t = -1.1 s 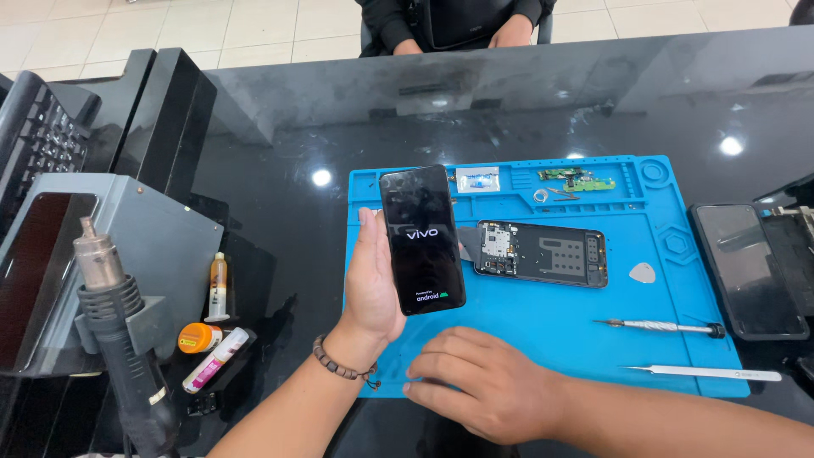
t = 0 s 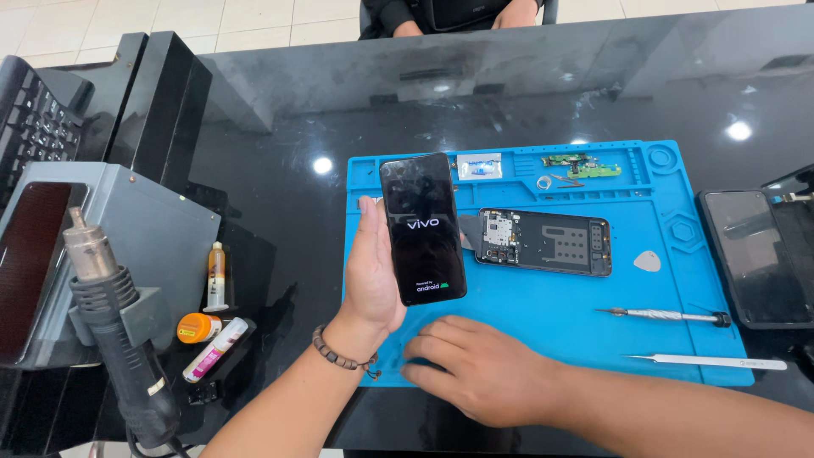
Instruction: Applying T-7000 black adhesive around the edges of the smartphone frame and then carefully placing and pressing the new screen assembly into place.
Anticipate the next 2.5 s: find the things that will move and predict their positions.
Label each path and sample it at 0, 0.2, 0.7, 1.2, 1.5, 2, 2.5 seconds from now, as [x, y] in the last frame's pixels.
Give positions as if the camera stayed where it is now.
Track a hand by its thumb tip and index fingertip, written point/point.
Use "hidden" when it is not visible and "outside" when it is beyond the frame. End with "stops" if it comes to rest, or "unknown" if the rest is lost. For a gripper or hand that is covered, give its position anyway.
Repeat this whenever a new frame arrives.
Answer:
left hand: [366, 199]/[430, 188] [365, 202]/[410, 180] [367, 203]/[408, 182] [365, 206]/[395, 185] [366, 208]/[384, 196] [370, 210]/[380, 200] [381, 194]/[379, 231]

